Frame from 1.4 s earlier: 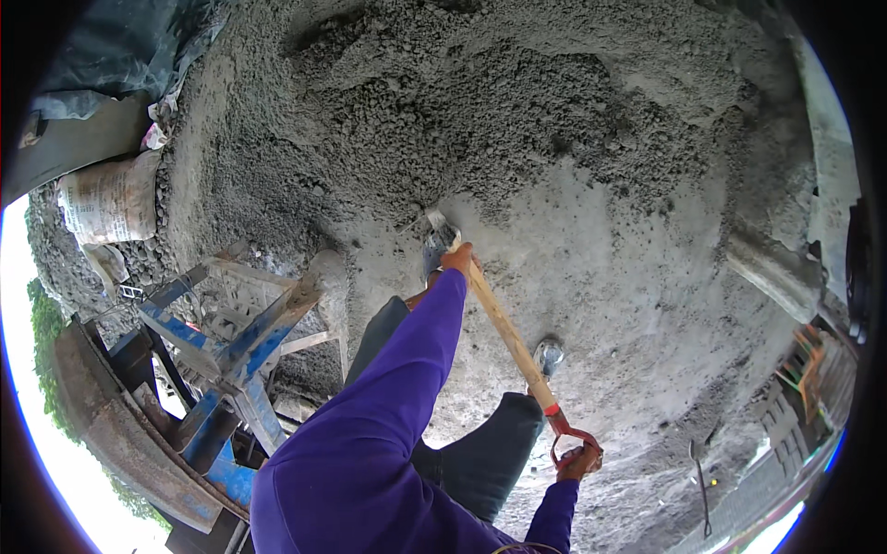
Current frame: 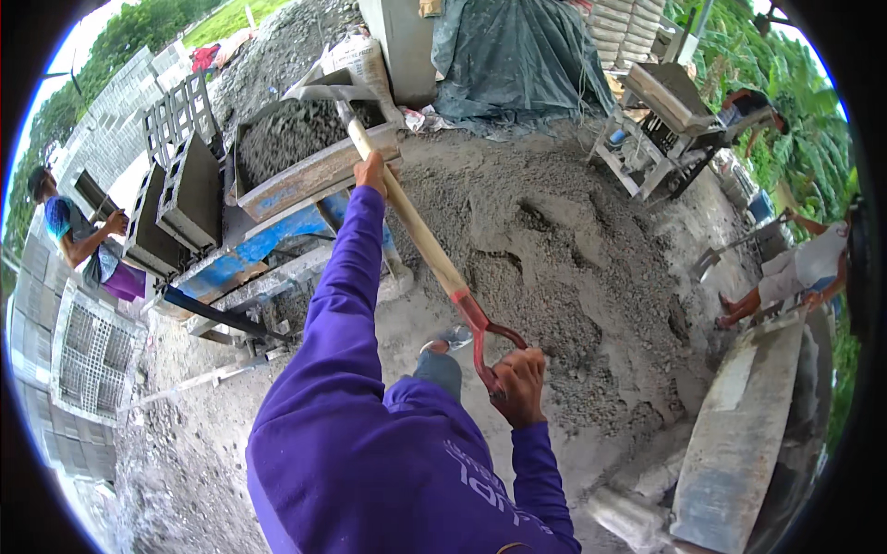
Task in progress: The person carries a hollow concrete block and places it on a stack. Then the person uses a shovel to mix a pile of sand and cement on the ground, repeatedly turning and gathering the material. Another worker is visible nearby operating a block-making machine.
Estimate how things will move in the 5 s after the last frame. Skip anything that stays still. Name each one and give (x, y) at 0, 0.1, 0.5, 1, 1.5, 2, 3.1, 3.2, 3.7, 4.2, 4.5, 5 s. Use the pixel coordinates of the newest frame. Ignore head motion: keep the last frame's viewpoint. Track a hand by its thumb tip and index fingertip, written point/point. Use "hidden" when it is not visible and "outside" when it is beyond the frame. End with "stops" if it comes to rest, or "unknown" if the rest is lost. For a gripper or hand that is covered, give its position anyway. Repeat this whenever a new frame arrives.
wooden-handled shovel with red grip: (405, 211) (424, 218) (514, 378) (482, 437) (484, 393) (454, 461) (317, 248) (325, 242) (542, 317) (517, 525) (545, 469) (529, 459)
left hand: (390, 150)/(393, 155) (408, 162)/(411, 167) (531, 344)/(526, 346) (489, 421)/(487, 422) (505, 368)/(501, 370) (475, 439)/(471, 443) (299, 193)/(286, 193) (311, 195)/(298, 197) (551, 253)/(545, 246) (526, 515)/(521, 518) (554, 454)/(552, 455) (547, 433)/(544, 435)
right hand: (505, 376)/(510, 375) (507, 389)/(513, 391) (477, 538)/(478, 541) (456, 540)/(454, 538) (439, 494)/(436, 489) outside (414, 405)/(395, 416) (421, 394)/(399, 404) (564, 470)/(559, 467) outside outside outside

